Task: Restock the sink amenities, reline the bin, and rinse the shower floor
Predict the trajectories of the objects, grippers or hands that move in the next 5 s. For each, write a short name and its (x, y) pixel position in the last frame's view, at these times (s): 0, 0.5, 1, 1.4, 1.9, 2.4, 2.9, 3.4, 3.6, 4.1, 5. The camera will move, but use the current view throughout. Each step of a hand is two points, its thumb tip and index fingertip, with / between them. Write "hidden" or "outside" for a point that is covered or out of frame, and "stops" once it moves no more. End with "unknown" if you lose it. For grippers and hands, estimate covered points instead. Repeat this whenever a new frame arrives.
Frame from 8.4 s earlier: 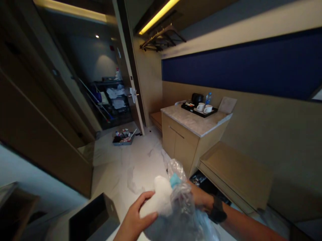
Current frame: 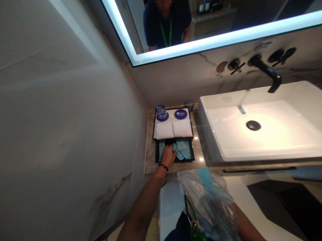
clear plastic bin liner: (209, 201) (208, 201) (209, 202) (211, 201) (211, 201) (214, 203) (207, 201) (207, 200) (210, 199) (211, 199) (287, 220)
long blue amenity packet: (207, 184) (207, 184) (207, 184) (211, 186) (205, 175) (192, 183) (192, 165) (168, 150) (168, 145) stops
small blue amenity packet: (178, 152) (177, 151) (177, 148) (178, 151) (178, 151) (178, 151) (178, 151) (178, 151) (178, 151) (178, 145) (178, 148)
left hand: (175, 152)/(173, 148) (174, 148)/(172, 144) (173, 147)/(172, 145) (170, 150)/(171, 148) (205, 179)/(203, 182) (188, 159)/(186, 160) (199, 174)/(194, 171) (166, 149)/(167, 149) (173, 150)/(172, 150) (175, 151)/(174, 149) (291, 226)/(277, 186)
right hand: (221, 203)/(213, 202) (219, 207)/(212, 205) (220, 204)/(212, 203) (225, 201)/(218, 206) (213, 197)/(208, 196) (212, 203)/(206, 204) (204, 199)/(201, 206) (218, 202)/(222, 217) (221, 206)/(224, 221) (221, 207)/(222, 219) (304, 223)/(283, 204)

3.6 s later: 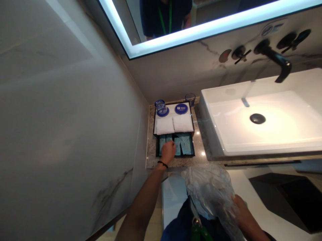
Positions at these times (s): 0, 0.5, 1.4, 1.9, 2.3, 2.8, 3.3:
clear plastic bin liner: (210, 193) (211, 193) (288, 214) outside hidden hidden hidden
left hand: (174, 145)/(173, 146) (175, 146)/(175, 144) (292, 220)/(279, 181) outside unknown
right hand: (221, 200)/(224, 213) (221, 201)/(222, 212) (307, 218)/(285, 198) outside unknown

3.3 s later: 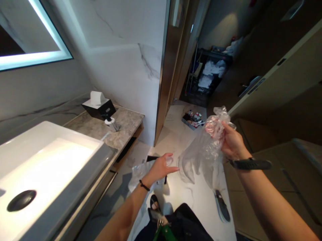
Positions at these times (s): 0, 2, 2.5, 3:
clear plastic bin liner: (204, 151) (174, 134) (176, 133) (167, 151)
crumpled clear plastic bag: (141, 174) (140, 158) (146, 155) (136, 139)
left hand: (178, 167)/(173, 155) (145, 126)/(143, 127) (146, 137)/(142, 134) (155, 157)/(152, 165)
right hand: (218, 122)/(211, 121) (213, 132)/(206, 137) (213, 134)/(209, 137) (198, 151)/(195, 146)

